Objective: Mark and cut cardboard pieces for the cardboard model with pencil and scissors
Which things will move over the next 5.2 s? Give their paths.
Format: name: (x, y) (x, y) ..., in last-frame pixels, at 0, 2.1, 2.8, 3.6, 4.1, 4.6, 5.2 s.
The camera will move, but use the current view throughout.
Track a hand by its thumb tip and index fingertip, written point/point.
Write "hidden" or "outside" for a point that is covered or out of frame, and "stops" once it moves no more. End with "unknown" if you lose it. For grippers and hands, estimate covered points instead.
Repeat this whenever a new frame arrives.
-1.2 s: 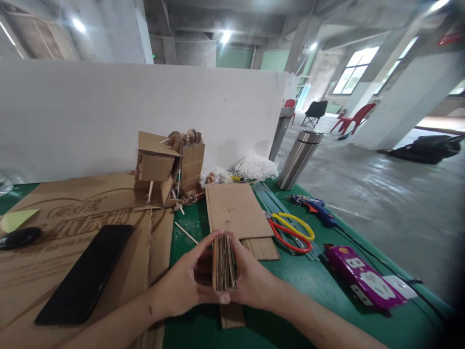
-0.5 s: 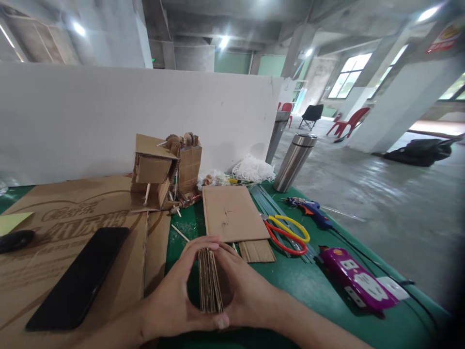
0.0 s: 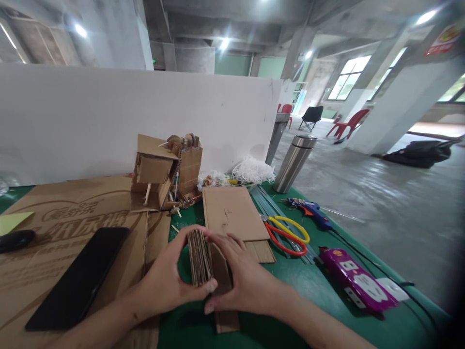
stack of small cardboard squares: (200, 258) (183, 294) (187, 279) (209, 277) (204, 275) (207, 275) (207, 268)
L-shaped cardboard sheet: (231, 216) hidden (213, 268) (227, 257) stops
yellow patterned pencil: hidden hidden hidden (271, 260) (267, 273) (243, 256) (215, 237)
left hand: (211, 280)/(207, 233) (169, 293)/(227, 281) (176, 276)/(219, 260) (213, 298)/(212, 249) (219, 303)/(206, 245) (218, 301)/(210, 247) (219, 299)/(208, 241)

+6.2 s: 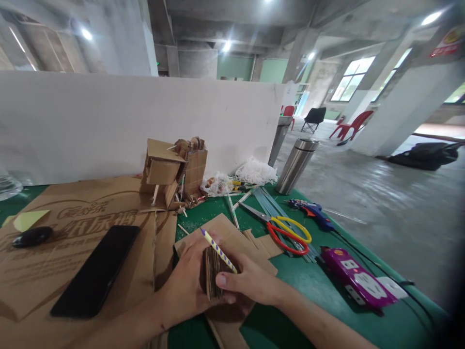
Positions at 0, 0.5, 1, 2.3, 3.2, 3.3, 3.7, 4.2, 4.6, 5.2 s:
stack of small cardboard squares: (215, 273) (220, 278) (224, 274) (222, 271) (217, 267) (216, 267) (217, 284) (221, 264) (219, 248) (217, 258)
yellow patterned pencil: (219, 251) (221, 247) (225, 241) (225, 240) (223, 239) (222, 239) (220, 253) (220, 247) (211, 258) (234, 226)
left hand: (230, 298)/(218, 241) (227, 296)/(223, 253) (226, 295)/(223, 245) (226, 287)/(223, 249) (226, 288)/(220, 245) (225, 287)/(221, 245) (222, 291)/(225, 266) unknown
right hand: (216, 280)/(204, 260) (212, 289)/(211, 278) (214, 286)/(213, 278) (222, 272)/(207, 273) (210, 281)/(206, 259) (209, 283)/(205, 256) (215, 328)/(201, 245) (211, 295)/(212, 250) (223, 267)/(223, 227) (226, 250)/(223, 248)

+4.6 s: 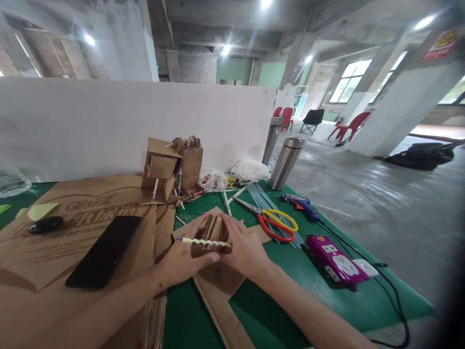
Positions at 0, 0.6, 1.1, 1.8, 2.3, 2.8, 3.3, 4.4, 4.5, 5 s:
stack of small cardboard squares: (211, 234) (208, 241) (212, 232) (211, 231) (208, 229) (192, 219) (197, 234) (205, 237) (206, 237) (201, 233)
single cardboard square: hidden hidden hidden hidden hidden (230, 210) (212, 231) (242, 240) (241, 246) (227, 242)
L-shaped cardboard sheet: (220, 264) (220, 264) (220, 264) (220, 264) (220, 264) (220, 264) (220, 264) (222, 267) (220, 267) (208, 255)
yellow patterned pencil: (204, 242) (225, 214) (229, 207) (227, 210) (229, 207) (249, 195) (223, 212) (241, 217) (238, 220) (232, 219)
left hand: (217, 256)/(210, 215) (202, 240)/(206, 225) (216, 258)/(205, 215) (214, 253)/(204, 214) (212, 248)/(202, 217) (202, 233)/(186, 208) (210, 251)/(200, 212) (202, 255)/(202, 222) (201, 255)/(202, 222) (198, 247)/(196, 217)
right hand: (214, 250)/(216, 217) (216, 233)/(215, 234) (218, 228)/(224, 232) (218, 230)/(219, 230) (221, 225)/(223, 224) (236, 210)/(238, 213) (220, 229)/(222, 231) (244, 231)/(250, 235) (242, 236)/(246, 241) (234, 235)/(237, 238)

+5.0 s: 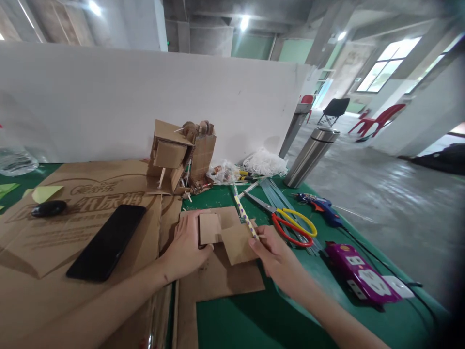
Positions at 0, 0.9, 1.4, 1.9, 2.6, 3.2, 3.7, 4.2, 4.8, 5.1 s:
single cardboard square: (239, 244) (245, 266) (248, 267) (250, 264) (249, 267) (244, 266) stops
yellow patterned pencil: (246, 219) (236, 220) (237, 224) (240, 221) (236, 226) (237, 227) (286, 228) (288, 229) (267, 224) (265, 226)
left hand: (205, 244)/(205, 213) (237, 289)/(233, 274) (238, 282)/(234, 277) (240, 286)/(234, 271) (239, 286)/(237, 271) (240, 291)/(236, 273) (220, 282)/(236, 270) (217, 289)/(236, 269) (230, 287)/(235, 271) (232, 285)/(236, 269)
right hand: (248, 238)/(250, 241) (244, 239)/(240, 236) (245, 239)/(237, 227) (246, 236)/(237, 226) (244, 239)/(236, 230) (244, 239)/(234, 225) (268, 215)/(275, 217) (269, 212)/(262, 235) (231, 218)/(235, 242) (229, 222)/(237, 242)

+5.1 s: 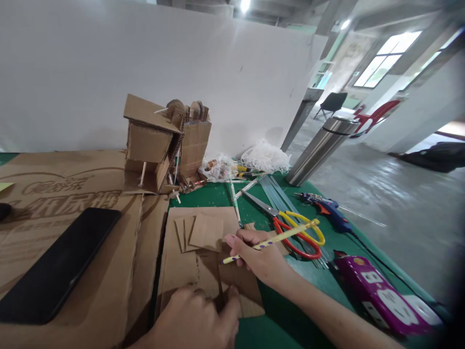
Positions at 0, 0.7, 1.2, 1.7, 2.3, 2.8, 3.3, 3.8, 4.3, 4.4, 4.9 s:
yellow patterned pencil: (271, 241) (269, 236) (271, 235) (277, 232) (280, 225) (280, 241) (268, 241) (281, 229) (285, 232) (284, 237) (271, 246)
right hand: (224, 236)/(235, 260) (227, 237)/(241, 259) (229, 237)/(245, 259) (236, 236)/(252, 255) (244, 237)/(265, 248) (231, 243)/(246, 259) (226, 239)/(230, 261) (242, 233)/(255, 253) (242, 235)/(255, 256) (238, 239)/(250, 259) (226, 245)/(236, 266)

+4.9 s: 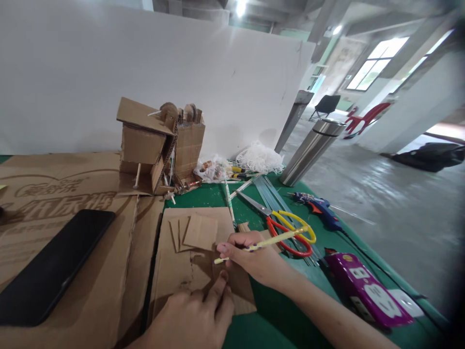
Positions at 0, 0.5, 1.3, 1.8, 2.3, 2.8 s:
yellow patterned pencil: (262, 244) (273, 229) (291, 241) (277, 249) (277, 239) (281, 243)
left hand: (215, 311)/(225, 294) (211, 312)/(226, 289) (224, 321)/(227, 289) (201, 306)/(216, 282) unknown
right hand: (218, 244)/(228, 265) (233, 235)/(245, 253) (236, 226)/(239, 254) (249, 226)/(231, 266) (251, 216)/(235, 249) (241, 218)/(231, 240)

